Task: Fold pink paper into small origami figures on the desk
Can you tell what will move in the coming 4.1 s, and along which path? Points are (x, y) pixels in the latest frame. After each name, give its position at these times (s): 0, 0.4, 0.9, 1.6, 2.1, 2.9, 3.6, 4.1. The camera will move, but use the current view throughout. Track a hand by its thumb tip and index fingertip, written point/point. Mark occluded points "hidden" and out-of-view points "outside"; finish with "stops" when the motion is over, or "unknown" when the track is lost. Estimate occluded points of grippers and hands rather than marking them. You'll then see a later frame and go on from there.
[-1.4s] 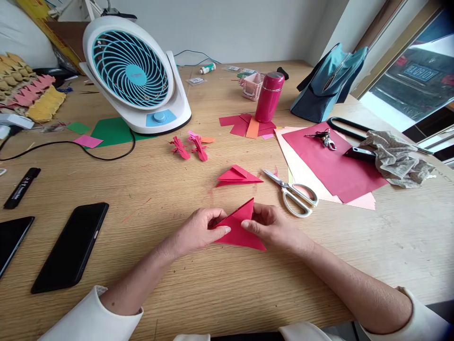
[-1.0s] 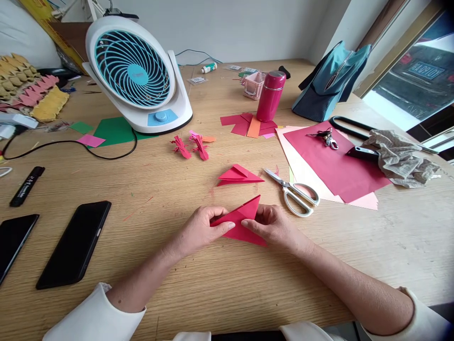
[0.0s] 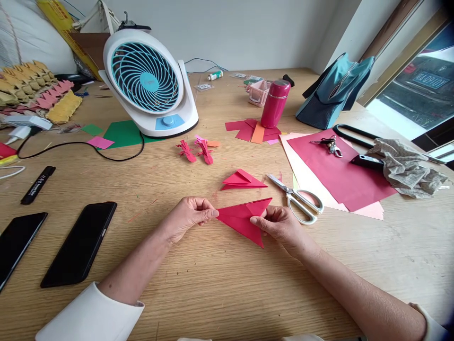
folded pink paper triangle: (245, 218) (239, 218) (193, 212) (190, 208) stops
folded pink paper triangle: (243, 181) (243, 181) (239, 181) (231, 196) (226, 202) (222, 196) (240, 240) (255, 258)
left hand: (222, 212)/(210, 217) (213, 209)/(204, 216) (181, 190)/(179, 194) (217, 200)/(218, 195) (216, 199)/(212, 200) (215, 195)/(213, 193) (225, 221)/(232, 221) (236, 237)/(242, 245)
right hand: (250, 219)/(261, 228) (249, 220)/(260, 230) (254, 203)/(248, 191) (248, 213)/(243, 190) (252, 219)/(240, 203) (251, 224)/(239, 207) (247, 239)/(234, 227) (246, 251)/(255, 248)

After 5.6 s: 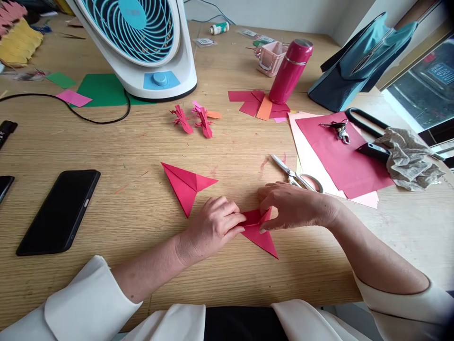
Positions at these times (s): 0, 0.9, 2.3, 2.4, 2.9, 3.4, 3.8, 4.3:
left hand: (244, 226)/(245, 222) (227, 219)/(228, 221) (221, 213)/(219, 221) (222, 212)/(219, 221) (223, 215)/(231, 214) (227, 234)/(239, 223) (226, 238)/(239, 223) (225, 239)/(239, 222)
right hand: (259, 229)/(267, 224) (255, 227)/(268, 226) (256, 211)/(265, 215) (256, 211)/(264, 214) (256, 209)/(264, 213) stops

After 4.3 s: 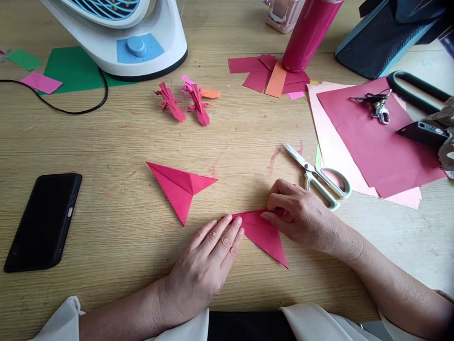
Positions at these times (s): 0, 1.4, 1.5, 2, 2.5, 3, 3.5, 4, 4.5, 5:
folded pink paper triangle: (261, 232) (263, 232) (263, 232) (261, 228) (261, 229) (263, 231) (265, 230) (260, 221) (261, 222) (265, 226)
left hand: (228, 254)/(244, 231) (260, 263)/(249, 224) (261, 264)/(251, 224) (266, 273)/(271, 223) (247, 257)/(232, 220) (264, 271)/(256, 218) (265, 270)/(255, 218) (265, 266)/(256, 219) stops
right hand: (266, 211)/(276, 218) (266, 209)/(274, 214) (266, 209)/(274, 214) (266, 208)/(272, 212) (267, 209)/(273, 212) (266, 208)/(273, 212) (286, 232)/(275, 227) (274, 256)/(261, 234) (268, 273)/(263, 233) (278, 249)/(285, 209)

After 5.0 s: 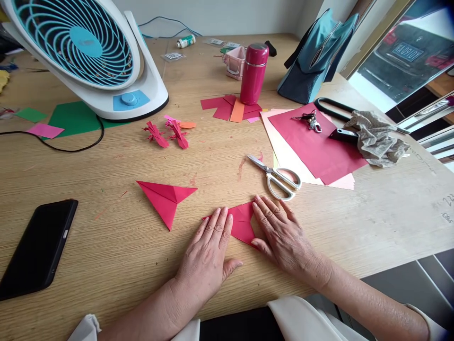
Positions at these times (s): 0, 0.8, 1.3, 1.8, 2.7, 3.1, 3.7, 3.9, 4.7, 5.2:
folded pink paper triangle: (240, 222) (229, 227) (213, 214) (212, 215) (208, 224) (211, 227) (210, 224) (214, 215) (221, 211) (222, 211)
left hand: (242, 257)/(232, 217) (215, 210)/(211, 212) (197, 200)/(191, 200) (195, 201)/(192, 204) (189, 196)/(187, 202) (201, 206)/(200, 201) (194, 199)/(190, 208) (188, 195)/(186, 202) (215, 215)/(209, 226) (214, 214)/(197, 227)
right hand: (251, 239)/(252, 204) (233, 219)/(240, 217) (221, 211)/(232, 219) (221, 212)/(229, 221) (215, 221)/(231, 228) (217, 221)/(232, 229) (217, 223)/(225, 225) (221, 210)/(230, 207) (213, 225)/(221, 221) (226, 202)/(237, 208)

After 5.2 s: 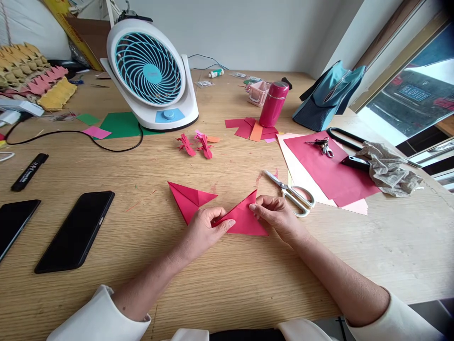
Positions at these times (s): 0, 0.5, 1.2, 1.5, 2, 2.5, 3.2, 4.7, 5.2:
folded pink paper triangle: (243, 217) (236, 228) (241, 206) (244, 201) (243, 200) (232, 205) (225, 225) (242, 226) (240, 227)
left hand: (234, 219)/(218, 229) (235, 218)/(226, 229) (213, 196)/(224, 202) (213, 198)/(214, 200) (217, 203)/(216, 207) (212, 203)/(209, 209) (216, 197)/(215, 208) (239, 252)/(242, 222) (248, 256)/(241, 218)
right hand: (250, 207)/(256, 216) (238, 227)/(245, 226) (252, 200)/(258, 214) (257, 195)/(256, 207) (257, 195)/(255, 201) (250, 208)/(245, 209) (242, 222)/(236, 222) (259, 215)/(250, 211) (247, 226)/(239, 221)

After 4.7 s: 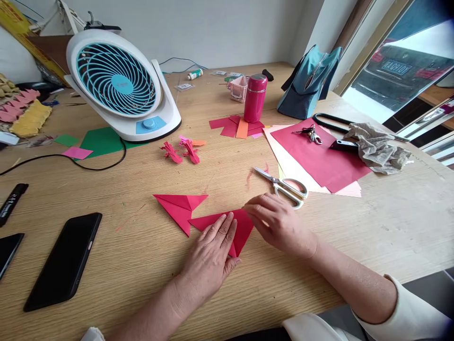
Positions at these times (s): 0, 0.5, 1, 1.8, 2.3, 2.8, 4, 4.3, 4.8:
folded pink paper triangle: (236, 228) (235, 229) (237, 228) (239, 226) (239, 227) (240, 229) (237, 241) (236, 239) (234, 238)
left hand: (238, 255)/(237, 223) (246, 258)/(235, 220) (249, 263)/(234, 220) (249, 265)/(236, 220) (249, 266)/(235, 220) (251, 275)/(240, 225) (229, 234)/(226, 218) (222, 230)/(224, 227) (221, 232)/(221, 234)
right hand: (251, 215)/(241, 212) (242, 228)/(234, 223) (243, 226)/(236, 212) (251, 208)/(253, 202) (252, 205)/(256, 205) (245, 211)/(244, 205) (245, 214)/(249, 214) (245, 215)/(249, 214) (244, 234)/(248, 234)

